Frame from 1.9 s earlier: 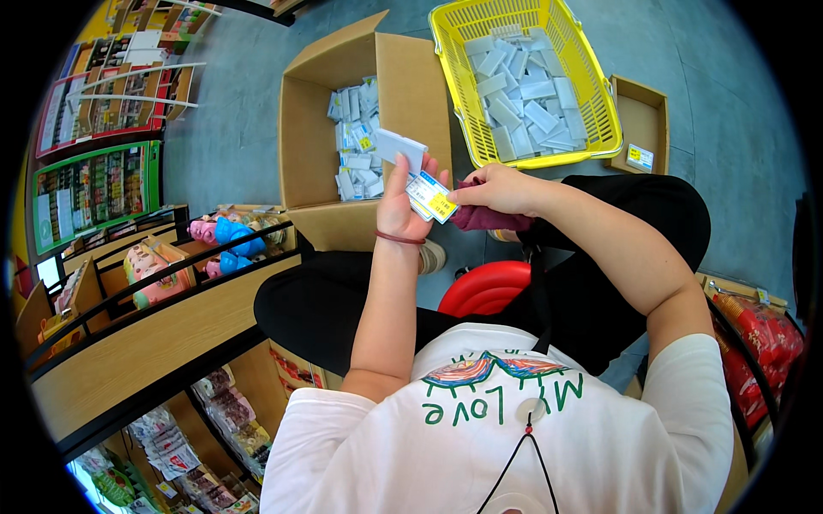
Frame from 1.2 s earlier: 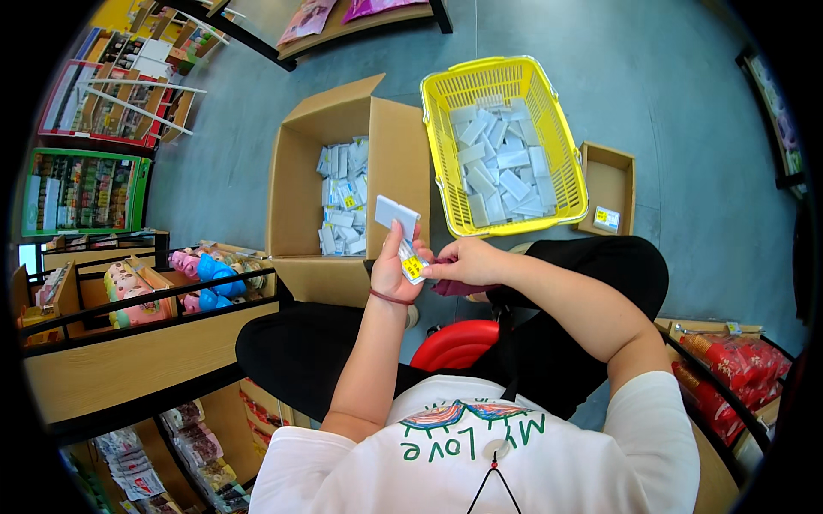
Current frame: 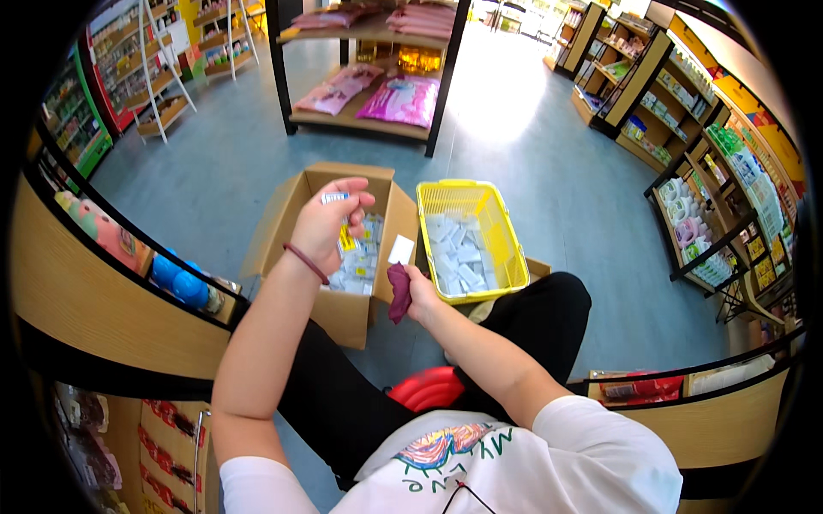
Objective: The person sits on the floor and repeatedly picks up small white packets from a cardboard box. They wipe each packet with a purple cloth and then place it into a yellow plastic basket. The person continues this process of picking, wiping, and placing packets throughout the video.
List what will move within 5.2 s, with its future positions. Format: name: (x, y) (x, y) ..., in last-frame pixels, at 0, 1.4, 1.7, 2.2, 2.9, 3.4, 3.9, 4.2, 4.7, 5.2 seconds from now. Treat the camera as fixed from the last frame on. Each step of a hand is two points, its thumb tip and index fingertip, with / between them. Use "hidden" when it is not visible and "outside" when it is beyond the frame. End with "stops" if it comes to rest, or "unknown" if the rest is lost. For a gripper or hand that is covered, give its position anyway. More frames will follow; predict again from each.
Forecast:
purple cloth: (399, 292) (425, 214) (355, 243) (391, 245) (386, 224) (384, 256) (375, 258) (370, 229) (423, 214) (430, 196)
stack of paper price labels: (341, 218) (388, 309) hidden hidden hidden hidden hidden hidden (348, 215) (343, 210)
left hand: (357, 197)/(363, 183) (381, 313)/(401, 305) (396, 314)/(408, 303) (379, 340)/(391, 338) (384, 328)/(395, 326) (379, 353)/(400, 349) (372, 353)/(392, 347) (377, 329)/(390, 328) (372, 203)/(371, 207) (361, 197)/(365, 206)
right hand: (404, 265)/(397, 269) (428, 189)/(421, 196) (339, 230)/(339, 232) (377, 272)/(380, 273) (376, 254)/(374, 251) (376, 287)/(373, 279) (375, 293)/(373, 285) (355, 269)/(358, 264) (408, 189)/(403, 190) (422, 184)/(413, 173)

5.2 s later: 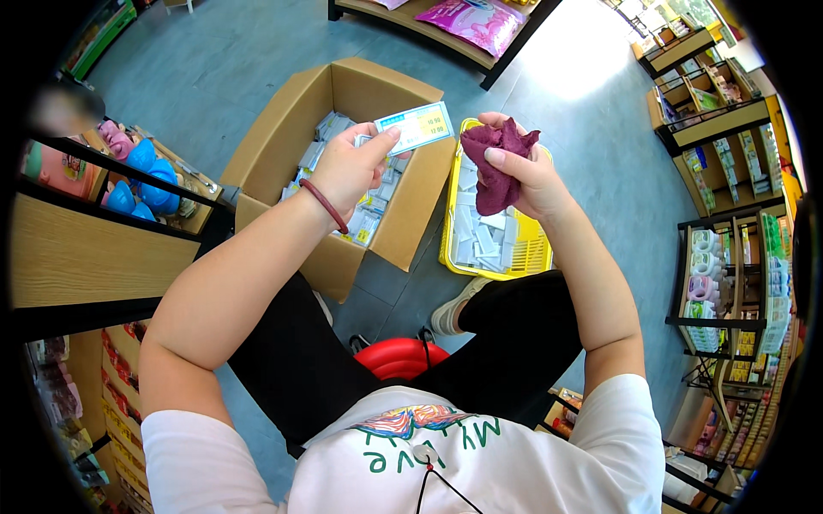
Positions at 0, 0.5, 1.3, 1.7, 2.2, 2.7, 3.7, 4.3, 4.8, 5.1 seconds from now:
purple cloth: (496, 164) (455, 144) (472, 104) (473, 141) (437, 142) (418, 171) (490, 121) (445, 153) (465, 150) (460, 153)
white plastic price tag holder: (414, 128) (434, 116) (426, 117) (418, 107) (404, 123) (403, 111) (412, 127) (420, 109) (415, 118) (414, 123)
stack of paper price labels: (364, 140) (398, 140) (379, 134) (368, 127) (378, 140) (357, 125) (366, 133) (358, 126) stops
blue and yellow paper price label: (415, 128) (436, 115) (427, 117) (420, 107) hidden hidden hidden (418, 111) (416, 120) (414, 124)
left hand: (396, 129)/(397, 143) (430, 141)/(430, 144) (415, 135)/(418, 139) (402, 120)/(408, 122) (399, 104)/(410, 126) (390, 117)/(396, 129) (398, 125)/(402, 130) (394, 111)/(393, 123) (397, 122)/(392, 123) (395, 125)/(394, 120)
right hand: (494, 147)/(482, 120) (450, 157)/(442, 126) (469, 113)/(466, 86) (461, 102)/(455, 102) (440, 155)/(433, 126) (428, 185)/(405, 157) (474, 99)/(471, 95) (433, 127)/(432, 125) (448, 115)/(444, 119) (445, 119)/(443, 128)

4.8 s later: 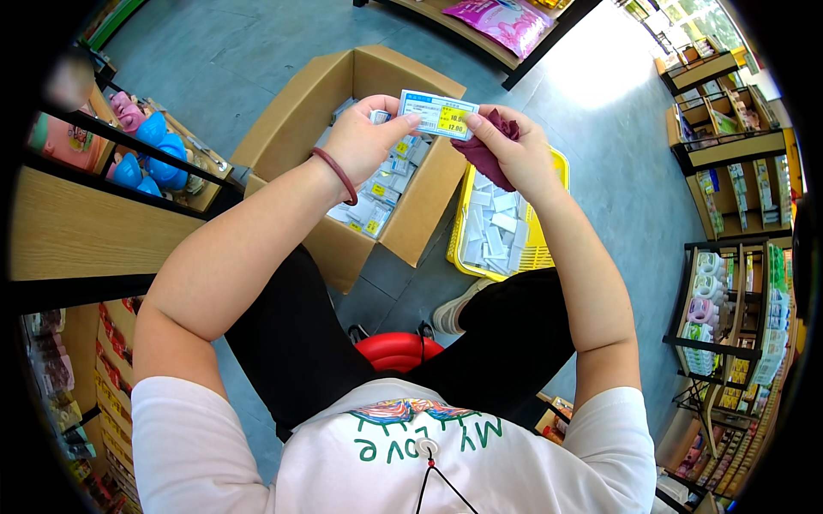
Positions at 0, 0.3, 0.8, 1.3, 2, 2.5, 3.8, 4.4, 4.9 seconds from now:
purple cloth: (486, 152) (481, 155) (476, 165) (469, 163) (470, 165) (461, 180) (453, 207) (444, 199) (466, 190)
white plastic price tag holder: (438, 114) (436, 119) (428, 120) (420, 106) (407, 95) (378, 76) (386, 76) (398, 90) (401, 108)
stack of paper price labels: (379, 117) (379, 119) (374, 112) (380, 120) (372, 113) (362, 134) (375, 132) (388, 154) (378, 167)
blue and yellow paper price label: (438, 116) (436, 120) (432, 122) (429, 112) (420, 110) (413, 122) (393, 153) (393, 154) hidden
left hand: (420, 116)/(413, 117) (417, 119)/(415, 114) (410, 105)/(413, 106) (422, 107)/(418, 119) (413, 103)/(409, 112) (371, 72)/(379, 85) (369, 76)/(398, 81) (385, 90)/(402, 95) (394, 102)/(404, 115)
right hand: (473, 115)/(467, 118) (469, 118)/(465, 127) (469, 120)/(466, 147) (467, 115)/(455, 133) (459, 129)/(457, 138) (447, 151)/(443, 161) (430, 173)/(420, 176) (422, 165)/(413, 169) (441, 162)/(429, 156)

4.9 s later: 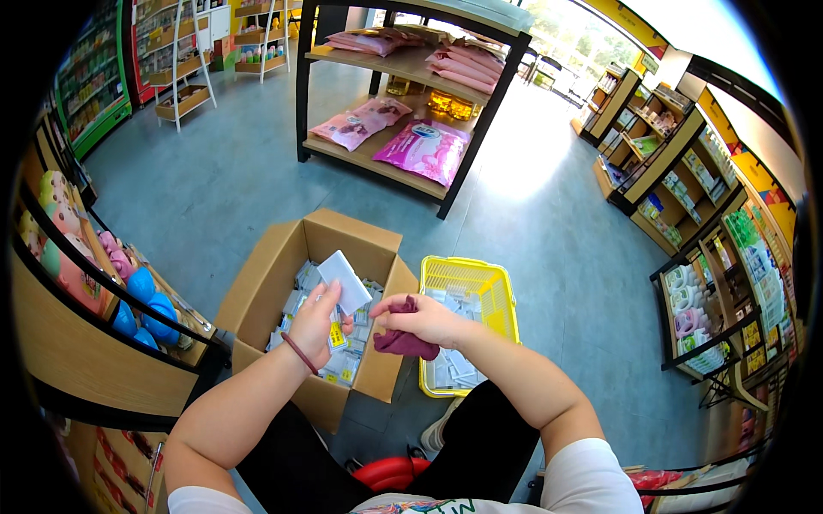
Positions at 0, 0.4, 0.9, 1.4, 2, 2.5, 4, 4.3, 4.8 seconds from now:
purple cloth: (405, 337) (402, 338) (476, 324) (493, 365) (455, 330) (330, 337) (447, 308) (442, 310) (423, 278)
white plastic price tag holder: (343, 283) (361, 304) (464, 292) (471, 348) hidden hidden hidden hidden hidden
white plastic price tag holder: hidden hidden hidden hidden hidden hidden (410, 296) (402, 300) (399, 278)
stack of paper price labels: (336, 333) (337, 312) (328, 322) (314, 343) hidden hidden hidden (363, 299) (378, 296)
blue and yellow paper price label: hidden hidden hidden hidden hidden hidden (410, 296) (402, 300) (399, 278)
left hand: (336, 280)/(347, 288) (359, 303)/(361, 310) (348, 325)/(355, 315) (332, 346)/(344, 345) (346, 435)/(363, 428) (368, 445)/(371, 440) (375, 311)/(376, 317) (388, 293)/(395, 305) (387, 274)/(392, 283)
right hand: (381, 321)/(372, 316) (377, 320)/(379, 321) (470, 301)/(471, 304) (480, 351)/(484, 355) (453, 325)/(452, 316) (328, 334)/(326, 324) (436, 279)/(431, 283) (432, 280)/(430, 285) (418, 284)/(417, 264)

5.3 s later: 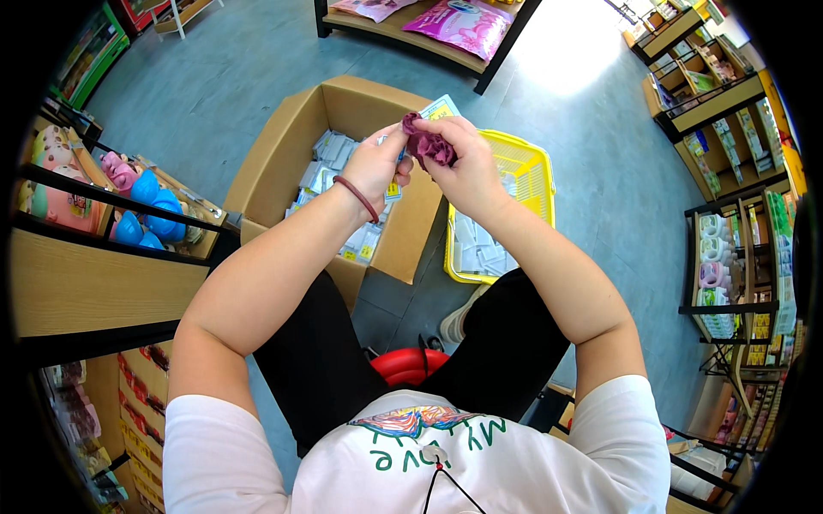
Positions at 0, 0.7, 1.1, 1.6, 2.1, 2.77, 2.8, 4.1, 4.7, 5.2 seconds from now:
purple cloth: (428, 143) (410, 146) (470, 114) (468, 142) (423, 164) (447, 143) (443, 148) (459, 159) (459, 174) (462, 173)
white plastic price tag holder: (435, 116) (425, 117) (422, 130) (424, 118) (408, 125) (414, 133) (412, 134) (422, 123) (409, 149) (411, 149)
stack of paper price labels: (391, 148) (371, 138) (371, 136) (369, 137) (368, 137) (368, 140) (366, 140) (352, 132) stops
blue and yellow paper price label: (436, 114) (426, 115) (423, 130) (424, 120) hidden hidden hidden (423, 117) (411, 135) (410, 126)
left hand: (410, 122)/(422, 131) (396, 122)/(409, 131) (394, 122)/(406, 130) (392, 121)/(397, 138) (398, 124)/(407, 141) (395, 133)/(401, 134) (395, 133)/(401, 134) (388, 121)/(382, 120) (386, 117)/(383, 120) (377, 105)/(381, 116)
right hand: (430, 156)/(421, 126) (412, 164)/(406, 130) (466, 115)/(470, 90) (443, 130)/(446, 125) (425, 171)/(410, 149) (446, 157)/(435, 132) (445, 160)/(434, 135) (444, 127)/(440, 132) (436, 149)/(430, 151) (441, 146)/(436, 151)

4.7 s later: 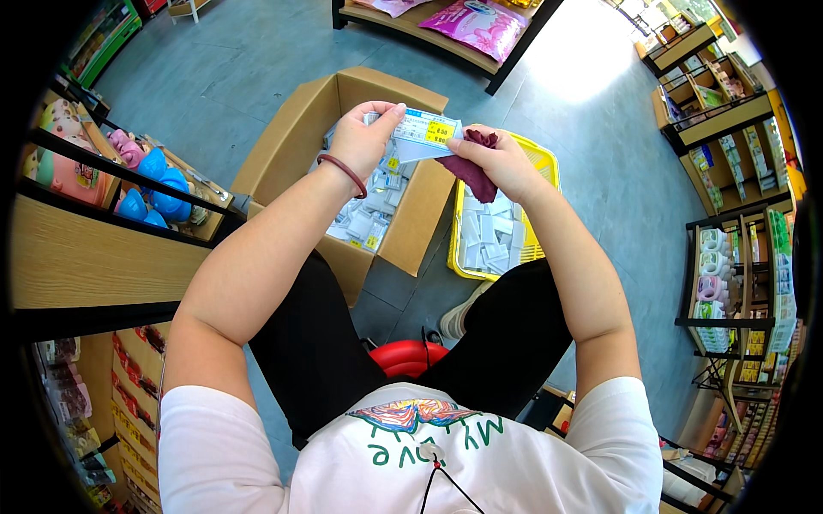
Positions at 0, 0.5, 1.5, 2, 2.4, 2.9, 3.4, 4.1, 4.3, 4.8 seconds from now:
purple cloth: (473, 168) (476, 168) (470, 184) (519, 179) (548, 252) (547, 264) (504, 232) (371, 216) stops
white plastic price tag holder: (426, 140) (427, 140) (421, 168) (485, 147) (521, 235) (515, 246) hidden hidden hidden hidden
stack of paper price labels: (370, 118) (365, 116) (367, 141) (362, 165) (318, 183) (297, 182) (309, 178) (331, 172) stops
blue and yellow paper price label: (428, 127) (429, 118) (402, 119) (377, 152) (322, 175) (303, 169) (314, 169) hidden hidden hidden
left hand: (406, 108)/(401, 110) (398, 94)/(400, 106) (385, 97)/(380, 101) (376, 116)/(380, 120) (333, 133)/(343, 148) (303, 126)/(315, 142) (312, 130)/(318, 141) (339, 131)/(339, 137) (338, 135)/(343, 118) (348, 158)/(359, 128)
right hand: (452, 142)/(445, 144) (457, 139)/(452, 144) (446, 162)/(444, 164) (506, 149)/(504, 154) (530, 232)/(538, 239) (530, 241)/(542, 244) (487, 213)/(495, 218) (340, 183)/(348, 180) (341, 209)/(348, 204) (333, 236)/(338, 230)

